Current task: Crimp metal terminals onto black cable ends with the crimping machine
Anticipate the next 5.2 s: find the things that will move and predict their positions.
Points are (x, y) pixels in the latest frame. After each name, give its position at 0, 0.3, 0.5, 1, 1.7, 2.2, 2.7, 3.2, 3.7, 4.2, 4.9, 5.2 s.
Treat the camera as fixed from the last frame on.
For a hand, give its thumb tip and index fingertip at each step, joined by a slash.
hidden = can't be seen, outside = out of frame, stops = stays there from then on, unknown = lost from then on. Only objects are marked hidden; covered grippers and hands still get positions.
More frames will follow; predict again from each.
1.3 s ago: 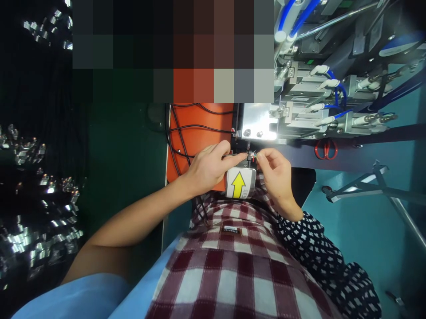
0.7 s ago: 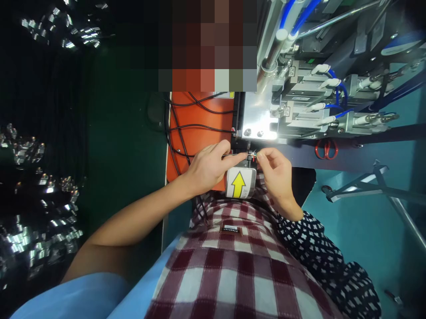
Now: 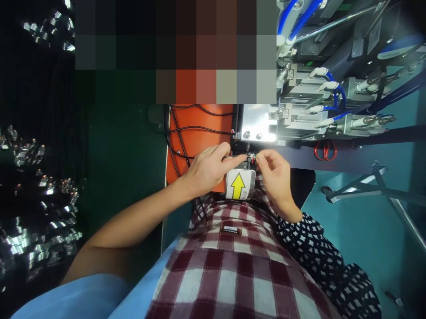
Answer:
black cable with stripped end: (190, 158) (190, 158) (189, 157) (190, 158) (189, 157) (188, 158) (188, 159) (190, 160) (190, 164) (190, 159) (192, 133) (192, 133)
left hand: (233, 160)/(243, 155) (231, 159)/(243, 156) (231, 159)/(244, 155) (230, 160)/(244, 156) (233, 160)/(244, 155) (233, 161)/(244, 156) (231, 159)/(239, 156) (238, 167)/(247, 157) (228, 164)/(241, 156) (207, 174)/(215, 155) stops
right hand: (256, 154)/(257, 160) (257, 155)/(257, 160) (257, 154)/(257, 161) (252, 162)/(252, 166) (260, 153)/(257, 156) (257, 153)/(256, 158) (256, 153)/(255, 159) (256, 153)/(255, 159) (262, 152)/(260, 161) (265, 155)/(257, 160) (257, 155)/(256, 160) (267, 154)/(262, 159)

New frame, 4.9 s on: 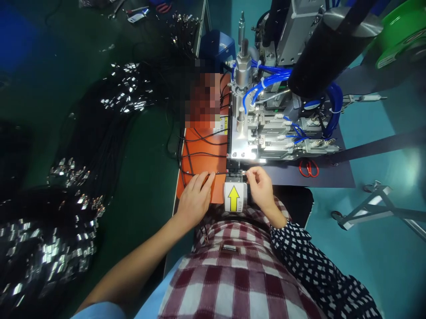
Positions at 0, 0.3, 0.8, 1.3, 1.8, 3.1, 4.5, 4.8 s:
black cable with stripped end: hidden hidden hidden (199, 191) (205, 188) (194, 191) (192, 191) (196, 180)
left hand: (208, 189)/(215, 173) (208, 189)/(214, 174) (211, 171)/(216, 157) (194, 182)/(200, 184) (196, 179)/(201, 182) (223, 218)/(228, 219) (234, 213)/(240, 210) (242, 189)/(244, 196)
right hand: (246, 171)/(247, 176) (254, 170)/(252, 176) (259, 181)/(260, 185) (274, 185)/(274, 188) (274, 185)/(272, 188) (230, 221)/(230, 212) (248, 213)/(249, 217) (257, 188)/(252, 191)

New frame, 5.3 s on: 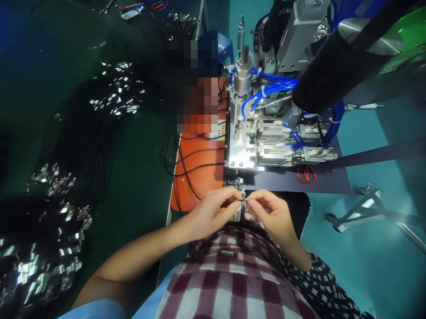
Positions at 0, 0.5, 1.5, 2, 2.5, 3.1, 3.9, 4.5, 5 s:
left hand: (241, 203)/(243, 205) (244, 205)/(242, 207) (239, 205)/(237, 210) (237, 201)/(231, 206) (241, 201)/(236, 203) (242, 197)/(235, 199) stops
right hand: (248, 201)/(248, 206) (254, 199)/(253, 203) (250, 206)/(250, 211) (243, 204)/(243, 212) (241, 201)/(244, 208) (237, 202)/(237, 206) (238, 196)/(240, 199) stops

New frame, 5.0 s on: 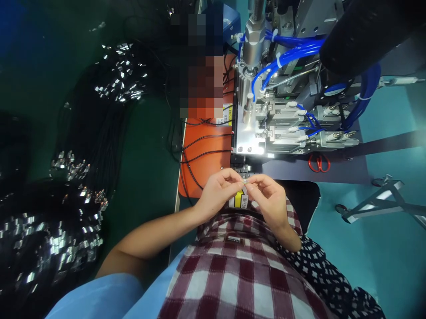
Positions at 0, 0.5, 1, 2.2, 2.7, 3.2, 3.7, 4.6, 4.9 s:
black cable with stripped end: (196, 180) (196, 180) (195, 181) (195, 171) stops
left hand: (247, 183)/(241, 185) (246, 182)/(240, 185) (248, 182)/(241, 185) (233, 169)/(243, 168) (234, 171)/(244, 169) stops
right hand: (247, 184)/(247, 185) (245, 183)/(247, 185) (250, 181)/(248, 180) (252, 167)/(254, 172) stops

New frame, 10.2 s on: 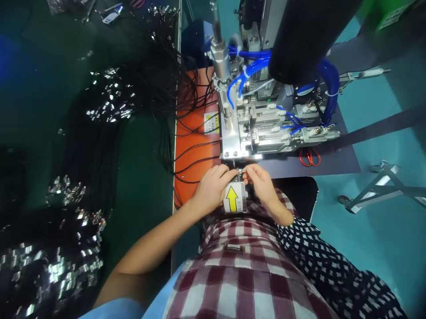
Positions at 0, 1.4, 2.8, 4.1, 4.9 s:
black cable with stripped end: (191, 182) (197, 158) stops
black cable with stripped end: hidden hidden (217, 202) (191, 193) (188, 195)
left hand: (228, 178)/(236, 173) (209, 191)/(209, 174) (212, 204)/(217, 200) (249, 195)/(243, 200) (244, 184)/(241, 190)
right hand: (246, 166)/(244, 172) (258, 172)/(254, 176) (247, 200)/(243, 197) (256, 189)/(253, 188) (244, 194)/(246, 200)

